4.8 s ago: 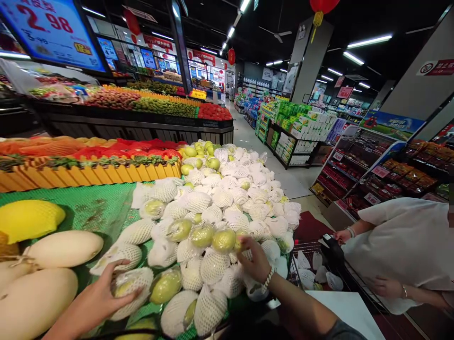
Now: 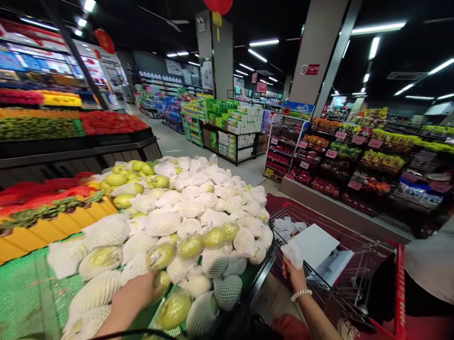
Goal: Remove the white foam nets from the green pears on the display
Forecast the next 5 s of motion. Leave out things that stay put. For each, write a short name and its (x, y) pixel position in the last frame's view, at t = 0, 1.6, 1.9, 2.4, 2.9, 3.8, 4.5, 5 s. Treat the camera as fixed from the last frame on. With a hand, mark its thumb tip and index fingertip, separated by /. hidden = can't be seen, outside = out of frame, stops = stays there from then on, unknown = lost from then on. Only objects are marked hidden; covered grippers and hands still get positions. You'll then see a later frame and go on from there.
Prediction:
green pear: (160, 283) (164, 287) (164, 287) (152, 293) (146, 305) (147, 309) stops
green pear: (96, 294) (96, 294) (96, 294) (96, 294) (96, 294) (88, 322) (86, 324) (106, 326)
white foam net: (96, 294) (96, 294) (96, 294) (96, 294) (96, 294) (86, 323) (83, 324) (107, 324)
green pear: (174, 310) (174, 310) (174, 310) (174, 310) (174, 310) (170, 294) (166, 317) hidden
green pear: hidden hidden (174, 338) outside outside outside stops
left hand: (158, 283)/(155, 279) (126, 323)/(122, 314) outside outside outside (103, 326)/(87, 319) (109, 321)/(79, 320) (130, 324)/(96, 314)
right hand: (281, 256)/(283, 268) (277, 203)/(282, 199) (203, 272)/(181, 277) (140, 298)/(136, 290) (162, 293)/(145, 288) (159, 303)/(167, 288) (169, 336)/(163, 310) (135, 294)/(122, 301)

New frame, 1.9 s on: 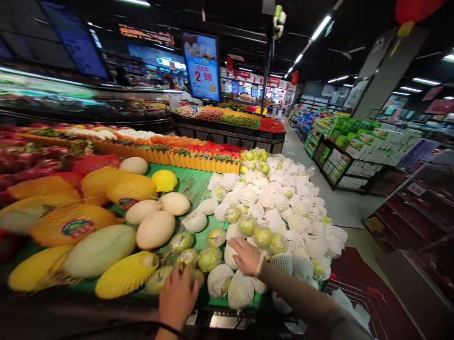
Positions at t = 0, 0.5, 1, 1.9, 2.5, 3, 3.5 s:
green pear: (216, 238) (213, 234) (207, 238) stops
green pear: (194, 222) (194, 222) (194, 222) (192, 220) (191, 220) (184, 230) (182, 243)
white foam net: (194, 222) (194, 222) (194, 222) (191, 219) (190, 219) (184, 230) (177, 241)
green pear: (209, 259) (209, 259) (209, 259) (215, 247) (205, 258) hidden hidden
green pear: (195, 278) (188, 283) (192, 284) (183, 286) stops
left hand: (194, 272)/(191, 264) (185, 288)/(181, 282) (182, 298)/(190, 276) (194, 228)/(195, 218) (196, 228)/(194, 215) (190, 241)/(191, 219) (180, 232)/(187, 230)
right hand: (235, 258)/(225, 243) (209, 231)/(211, 224) (215, 240)/(213, 228) (208, 246)/(217, 241) (197, 272)/(208, 251) (200, 227)/(200, 224) (206, 235)/(189, 243)

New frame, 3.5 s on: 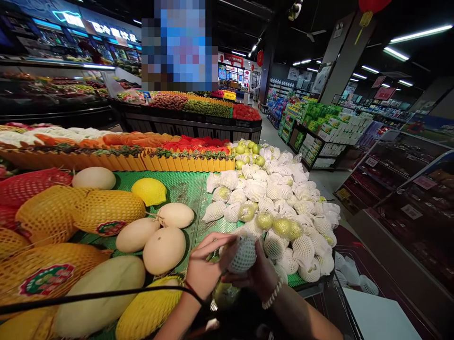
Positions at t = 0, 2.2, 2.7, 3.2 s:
green pear: (241, 253) (208, 232) stops
white foam net: (241, 253) (295, 252) hidden hidden
left hand: (234, 243)/(237, 239) (209, 237)/(208, 226) (219, 252)/(221, 245) (262, 260)/(259, 253)
right hand: (252, 239)/(228, 250) (304, 258)/(308, 259) unknown

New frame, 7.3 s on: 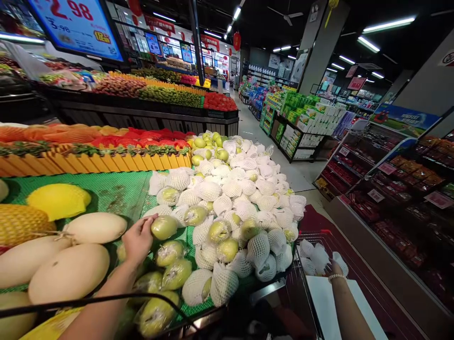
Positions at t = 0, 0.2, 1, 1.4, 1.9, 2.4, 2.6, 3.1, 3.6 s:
green pear: (165, 227) (167, 230) (128, 197) (134, 201) (126, 203) stops
green pear: (157, 212) (157, 212) (157, 212) (157, 212) (160, 214) (151, 213) (142, 223) (133, 283) (192, 253)
white foam net: (157, 212) (157, 212) (157, 212) (157, 212) (160, 214) (149, 214) (140, 224) (126, 286) (153, 246)
left hand: (153, 218)/(158, 219) (162, 222)/(165, 222) (121, 193)/(123, 191) (135, 201)/(143, 199) (155, 223)/(170, 210) (140, 224)/(155, 206) (130, 235)/(142, 215) (112, 300)/(147, 261) (138, 244)/(151, 232)

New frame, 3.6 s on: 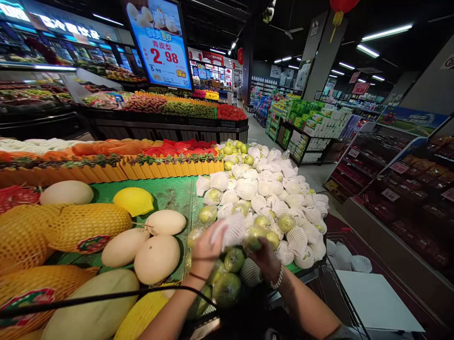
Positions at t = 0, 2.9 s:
green pear: (254, 238) (261, 219)
white foam net: (229, 230) (296, 233)
left hand: (222, 227)/(224, 221) (221, 209)/(225, 204)
right hand: (258, 235)/(249, 243) (292, 234)/(299, 244)

